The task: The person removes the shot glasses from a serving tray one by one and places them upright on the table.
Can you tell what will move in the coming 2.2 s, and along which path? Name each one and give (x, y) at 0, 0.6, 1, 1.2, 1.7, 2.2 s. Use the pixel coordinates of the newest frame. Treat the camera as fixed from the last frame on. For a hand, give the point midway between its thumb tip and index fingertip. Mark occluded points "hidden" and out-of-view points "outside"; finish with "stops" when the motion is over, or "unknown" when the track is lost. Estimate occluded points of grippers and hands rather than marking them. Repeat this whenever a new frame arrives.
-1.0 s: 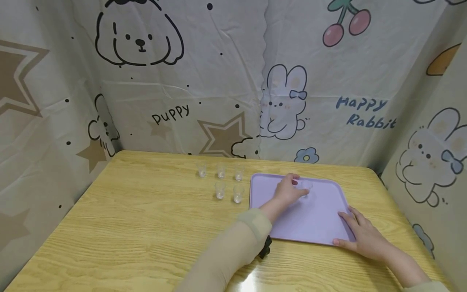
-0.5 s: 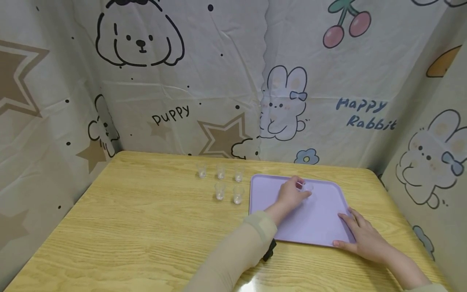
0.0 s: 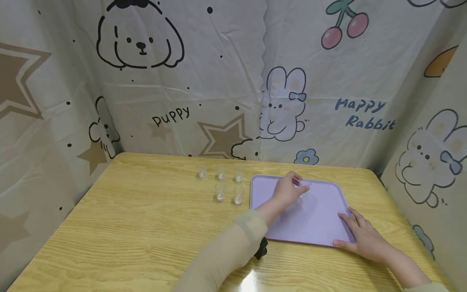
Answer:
clear shot glass: (301, 191) (291, 176) (269, 167) (252, 166) (213, 171) hidden
left hand: (303, 183) (292, 170) (271, 162) (254, 162) (214, 168) unknown

